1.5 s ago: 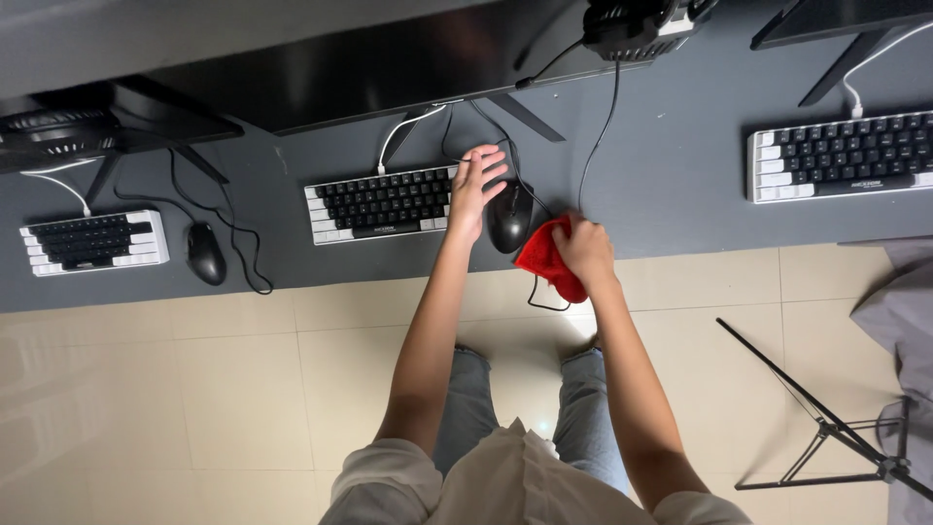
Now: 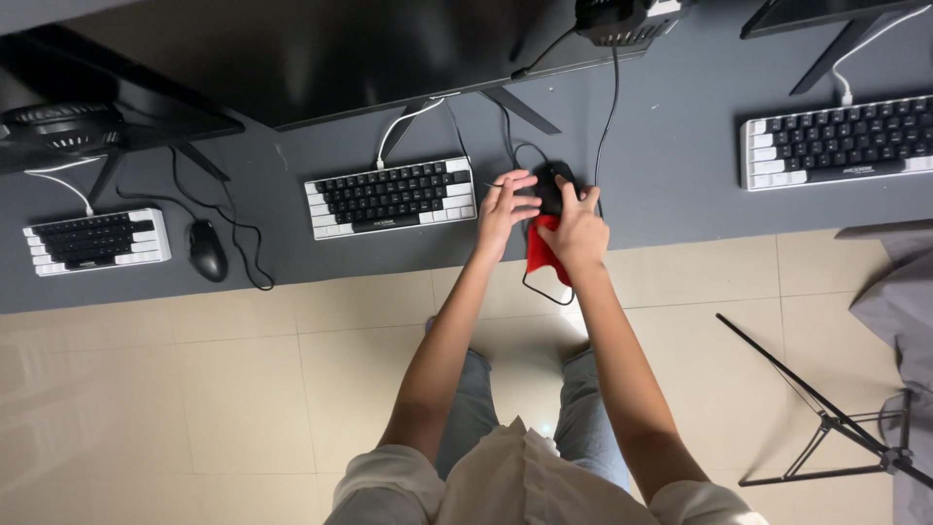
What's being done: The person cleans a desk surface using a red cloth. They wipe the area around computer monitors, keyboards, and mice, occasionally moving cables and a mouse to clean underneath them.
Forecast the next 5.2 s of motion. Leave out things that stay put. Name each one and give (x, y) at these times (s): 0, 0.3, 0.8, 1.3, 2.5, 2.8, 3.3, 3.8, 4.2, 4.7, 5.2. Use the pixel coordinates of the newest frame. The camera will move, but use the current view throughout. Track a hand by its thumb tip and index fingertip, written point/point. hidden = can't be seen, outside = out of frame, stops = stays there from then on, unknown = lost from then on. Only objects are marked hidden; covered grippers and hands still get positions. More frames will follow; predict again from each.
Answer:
red cloth: (544, 251) (560, 242) (506, 261) (557, 188) (528, 195) (527, 202) (540, 194) (541, 205) (541, 203) (571, 177) (554, 181)
black wired mouse: (554, 187) (566, 188) (505, 204) (481, 206) (481, 206) (481, 206) (481, 206) (481, 206) (488, 163) (491, 166) (455, 201)
black mouse cable: (518, 157) (525, 177) (492, 153) (504, 153) (498, 154) (478, 127) (486, 110) (483, 117) (498, 115) (506, 119) (509, 125)
left hand: (507, 177)/(526, 172) (492, 165)/(509, 157) (446, 145)/(469, 132) (470, 156)/(486, 140) (481, 170)/(485, 156) (464, 105)/(477, 105) (468, 113)/(479, 104) (459, 80)/(473, 77) (522, 170)/(480, 126) (519, 175)/(491, 144) (513, 137)/(508, 121)
right hand: (543, 233)/(561, 179) (552, 210)/(581, 174) (504, 236)/(532, 204) (597, 139)/(581, 127) (495, 125)/(487, 126) (483, 148)/(481, 145) (502, 127)/(504, 120) (497, 156)/(503, 143) (506, 134)/(523, 136) (628, 137)/(590, 123) (603, 118)/(564, 114)

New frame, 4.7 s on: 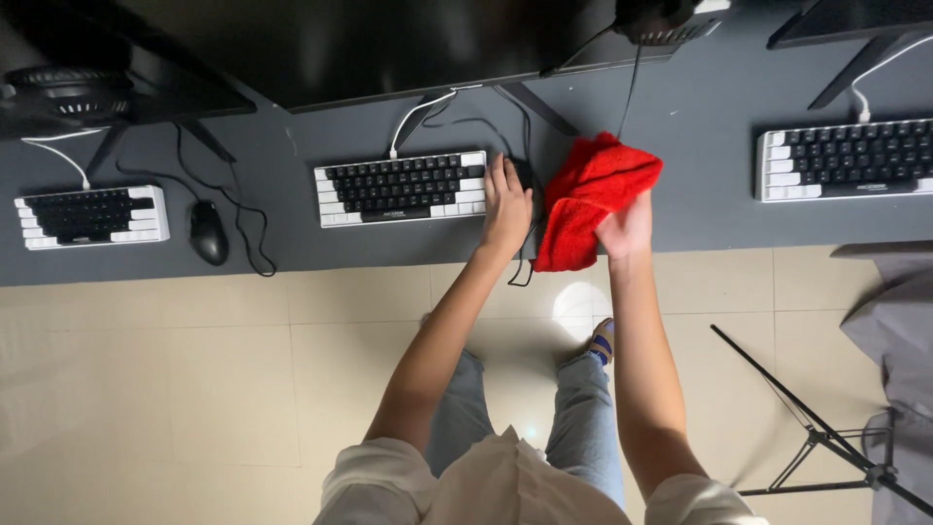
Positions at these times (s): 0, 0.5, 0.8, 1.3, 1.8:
red cloth: (586, 197) (569, 200) (537, 188) (527, 207) (536, 238)
black wired mouse: (522, 187) (493, 223) stops
black mouse cable: (525, 134) (527, 140) (531, 182) (528, 160) (518, 167)
left hand: (533, 191)/(508, 158) (530, 152)/(526, 136) (534, 202)/(530, 193) (479, 118)/(473, 105) (491, 102)/(485, 98)
right hand: (646, 163)/(609, 146) (623, 142)/(583, 134) (535, 89)/(506, 101) (489, 98)/(477, 100) (523, 171)/(521, 175)

